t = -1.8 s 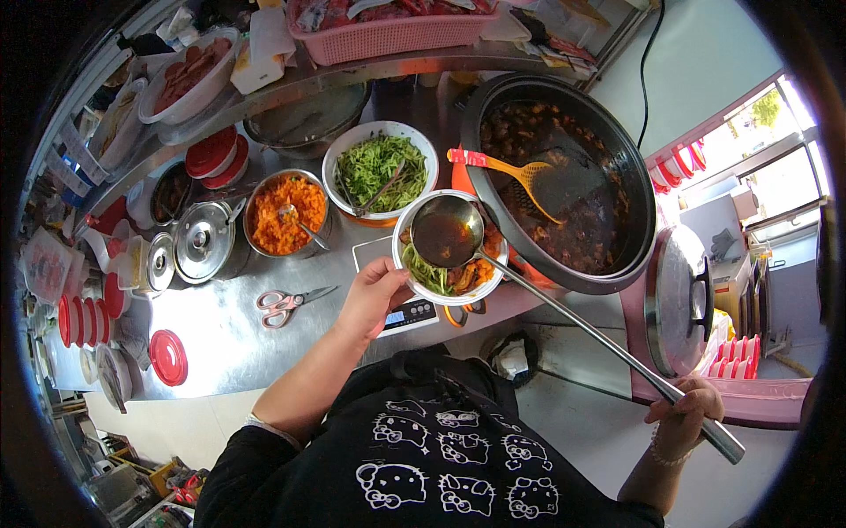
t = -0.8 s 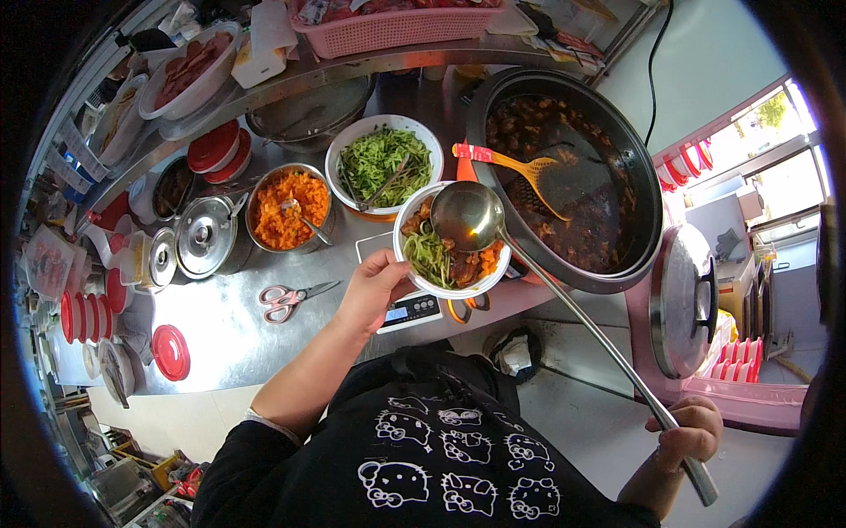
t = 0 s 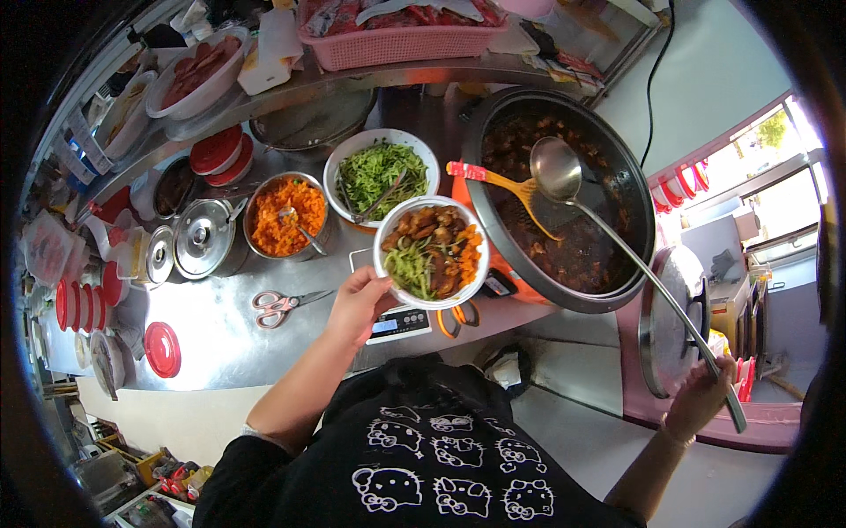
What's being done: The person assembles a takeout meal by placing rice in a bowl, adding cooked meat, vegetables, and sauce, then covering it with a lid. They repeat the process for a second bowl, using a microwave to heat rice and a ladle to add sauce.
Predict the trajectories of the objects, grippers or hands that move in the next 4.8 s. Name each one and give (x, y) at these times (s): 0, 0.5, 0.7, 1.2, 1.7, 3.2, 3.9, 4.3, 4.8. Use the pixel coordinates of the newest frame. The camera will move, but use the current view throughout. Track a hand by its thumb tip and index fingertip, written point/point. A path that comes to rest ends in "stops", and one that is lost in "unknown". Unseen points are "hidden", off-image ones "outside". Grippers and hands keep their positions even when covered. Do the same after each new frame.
white bowl of meat and vegetables: (431, 252) (356, 278) (311, 311) (220, 346) (208, 335) stops
long steel ladle: (634, 257) (618, 232) (601, 243) (573, 289) stops
red round lid: (163, 350) (163, 350) (163, 350) (163, 350) (160, 350) (209, 339) stops
left hand: (387, 280)/(385, 284) (332, 324)/(332, 324) (301, 356)/(300, 356) (222, 375)/(223, 373) (178, 374)/(169, 369) (203, 368)/(204, 363) (226, 364)/(231, 366) (214, 368)/(217, 363) (196, 364)/(199, 366)
right hand: (717, 364)/(710, 362) (650, 298)/(649, 288) (658, 280)/(656, 270) (602, 298)/(593, 294) (341, 357)/(340, 343) (238, 329)/(245, 330) (237, 347)/(239, 347) (230, 325)/(236, 328) (228, 322)/(229, 324)

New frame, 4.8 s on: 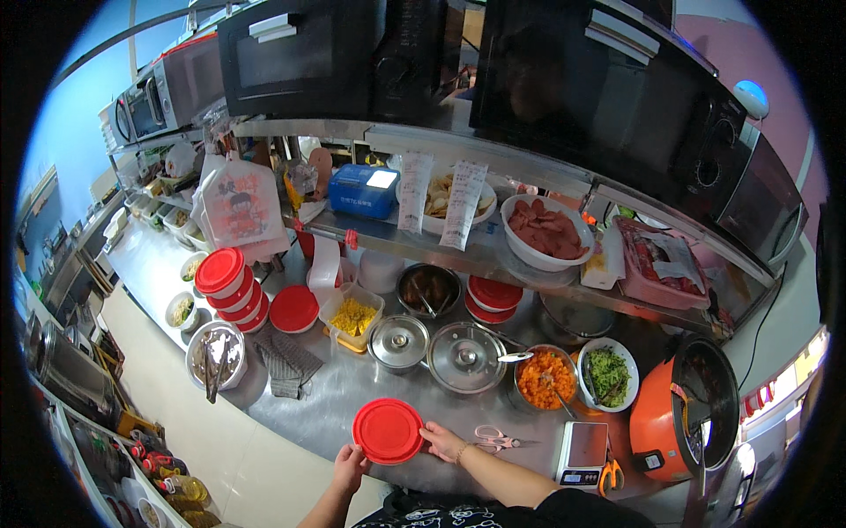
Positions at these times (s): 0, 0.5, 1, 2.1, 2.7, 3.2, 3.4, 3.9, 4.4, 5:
white bowl of meat and vegetables: (389, 434) (531, 435) (584, 445) (642, 295) (636, 270) (475, 447) (422, 441) (404, 424) stops
red round lid: (389, 430) (537, 432) (589, 443) (659, 275) (655, 251) (476, 445) (422, 437) (404, 420) stops
black door of the dial microwave: (595, 92) (595, 92) (595, 92) (437, 51) (581, 125) (625, 116) (625, 116) (625, 116) (605, 101) (452, 74)
black door of the keypad microwave: (297, 59) (297, 59) (297, 59) (297, 59) (297, 59) (297, 54) (293, 53) (135, 109) (136, 92) (136, 92)
left hand: (358, 445)/(361, 449) (470, 403)/(474, 394) (685, 249)/(709, 219) (522, 371)/(324, 149) (487, 418)/(358, 199) (375, 59)/(406, 29) (372, 41)/(402, 25) (131, 179)/(133, 150) (152, 298)/(137, 253) (503, 390)/(367, 228)
right hand: (419, 429)/(414, 431) (574, 455)/(564, 451) (600, 472)/(600, 463) (702, 305)/(684, 293) (697, 270)/(682, 261) (497, 466)/(500, 455) (445, 465)/(451, 450) (441, 436)/(443, 431) (713, 208)/(701, 196) (625, 120)/(623, 135)

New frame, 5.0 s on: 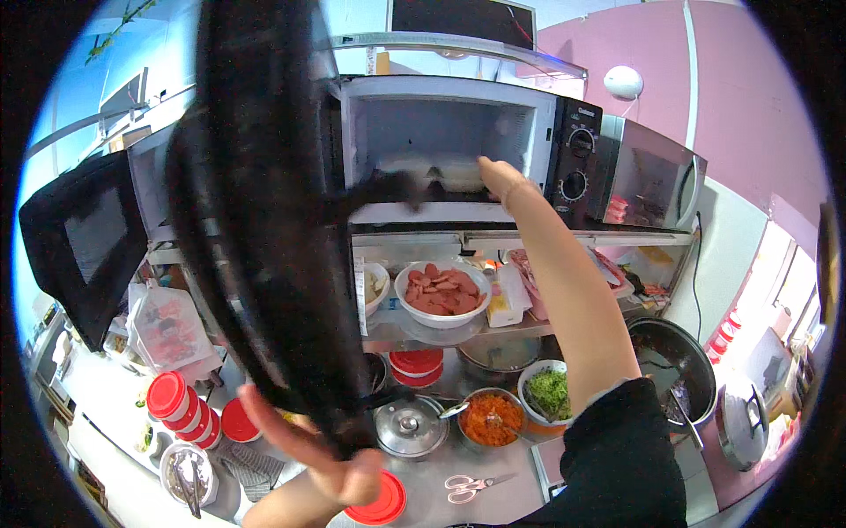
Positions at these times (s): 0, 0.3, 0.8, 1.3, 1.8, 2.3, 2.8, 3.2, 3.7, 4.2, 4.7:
white bowl of meat and vegetables: (375, 500) (375, 500) (375, 500) (375, 500) (375, 500) (375, 500) (375, 500) (375, 500) (391, 501) (456, 239) (432, 173)
red round lid: (375, 498) (375, 498) (375, 498) (375, 498) (375, 498) (375, 498) (375, 498) (375, 498) (390, 497) (456, 207) (433, 154)
black door of the dial microwave: (278, 224) (219, 240) (370, 220) (370, 220) (370, 220) (370, 220) (370, 220) (370, 220) (370, 220) (370, 220) (244, 237)
stack of clear rice boxes: (460, 176) (463, 173) (449, 327) (301, 498) (306, 518) (294, 520) stops
stack of clear rice boxes: (400, 173) (400, 173) (400, 173) (411, 226) (424, 296) (441, 380) (292, 514) (285, 509) stops
left hand: (374, 455)/(248, 362) (297, 442)/(271, 382) (416, 355)/(440, 344) (301, 514)/(299, 504) (297, 525)/(294, 519) (304, 511)/(302, 495) (275, 521)/(276, 512) (308, 518)/(297, 498) (361, 504)/(364, 504) (346, 411)/(333, 370) (391, 464)/(274, 445)
right hand: (483, 168)/(487, 181) (476, 157)/(479, 164) (493, 342)/(483, 332) (427, 148)/(434, 154) (437, 168)/(449, 163) (506, 399)/(497, 392) outside/(312, 522) (414, 501)/(421, 503) (426, 505)/(424, 507) (522, 213)/(501, 224) (466, 156)/(461, 156)

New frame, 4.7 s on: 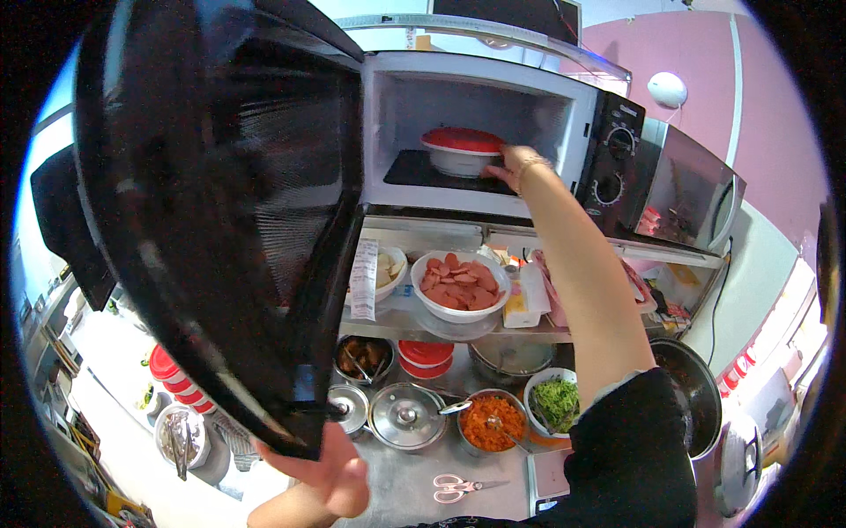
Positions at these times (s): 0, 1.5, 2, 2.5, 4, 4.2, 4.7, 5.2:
black door of the dial microwave: (225, 211) (471, 148) stops
paper order receipt: (322, 274) (322, 274) (322, 274) (333, 269) (483, 153) stops
left hand: (368, 464)/(249, 427) (372, 484)/(381, 474) (340, 496)/(346, 488) (283, 517)/(287, 509) (307, 499)/(311, 489) (311, 503)/(316, 492) (322, 504)/(325, 493) (320, 516)/(324, 509)
right hand: (498, 145)/(493, 145) (601, 179)/(581, 197) (539, 237)/(529, 242) (312, 265)/(332, 253) (571, 174)/(580, 176) (608, 200)/(604, 217) (605, 177)/(593, 198) (619, 186)/(605, 195)

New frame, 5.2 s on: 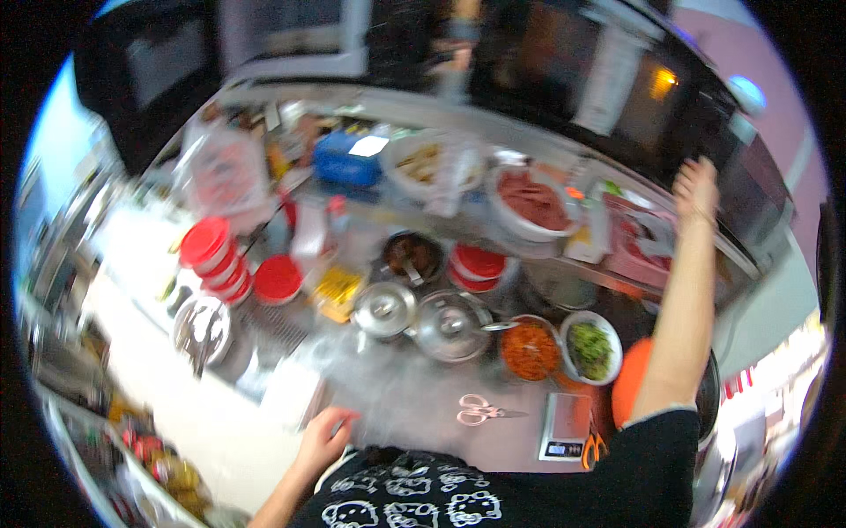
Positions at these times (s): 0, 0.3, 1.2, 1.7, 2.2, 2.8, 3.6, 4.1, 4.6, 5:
stack of clear rice boxes: (297, 399) (297, 399) (304, 399) (295, 371) stops
stack of clear rice boxes: (290, 393) (290, 393) (305, 390) (288, 363) stops
white bowl of plain rice: (279, 284) (279, 284) (279, 284) (279, 284) (279, 284) (278, 293) (354, 398) (385, 412) (388, 407) (386, 403)
red round lid: (278, 279) (278, 279) (278, 279) (278, 279) (278, 279) (280, 288) (355, 395) (386, 408) (389, 404) (388, 400)
left hand: (346, 426)/(352, 419) (294, 425)/(288, 416) (272, 393)/(292, 393) (220, 287)/(224, 289) (262, 293)/(266, 295) (261, 303)/(266, 303) (319, 387)/(321, 394) (352, 408)/(347, 410) (354, 409)/(356, 386) (351, 394)/(356, 381)
right hand: (700, 159)/(686, 161) (501, 334)/(493, 332) (339, 352)/(317, 360) (371, 367)/(366, 365) (392, 400)/(387, 396) (377, 418)/(374, 412) (397, 409)/(391, 399) (421, 415)/(419, 411) (412, 413)/(429, 398) (424, 408)/(430, 397)

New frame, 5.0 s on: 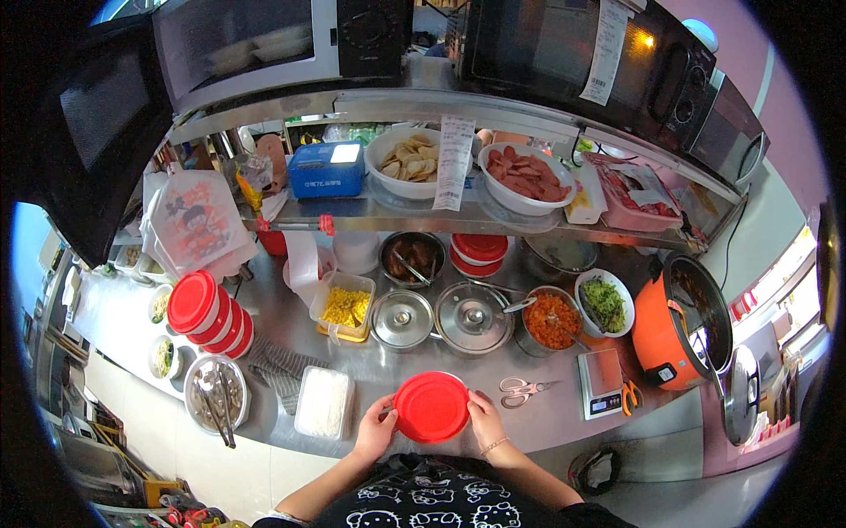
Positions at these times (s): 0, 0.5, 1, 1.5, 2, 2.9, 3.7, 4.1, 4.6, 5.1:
white bowl of plain rice: (431, 411) (438, 405) (473, 404) (461, 401) (454, 412) (473, 397) (511, 394) (512, 393) (511, 394) (504, 396)
red round lid: (431, 407) (383, 417) (399, 407) stops
metal serving spoon: hidden hidden hidden hidden hidden hidden (582, 253) (560, 255) (565, 268) (575, 268)
left hand: (396, 413)/(395, 398) (370, 450)/(378, 441) (394, 445)/(402, 436) (433, 415)/(442, 403) (426, 433)/(429, 418) (444, 418)/(449, 398) (488, 420)/(485, 405) (490, 416)/(485, 401) (488, 417)/(484, 401) (477, 422)/(478, 406)
right hand: (467, 403)/(468, 391) (459, 423)/(464, 410) (498, 421)/(498, 413) (499, 411)/(490, 403) (505, 391)/(494, 395) (553, 293)/(556, 267) (591, 265)/(588, 257) (567, 269)/(566, 263) (575, 283)/(572, 276) (606, 277)/(597, 276)

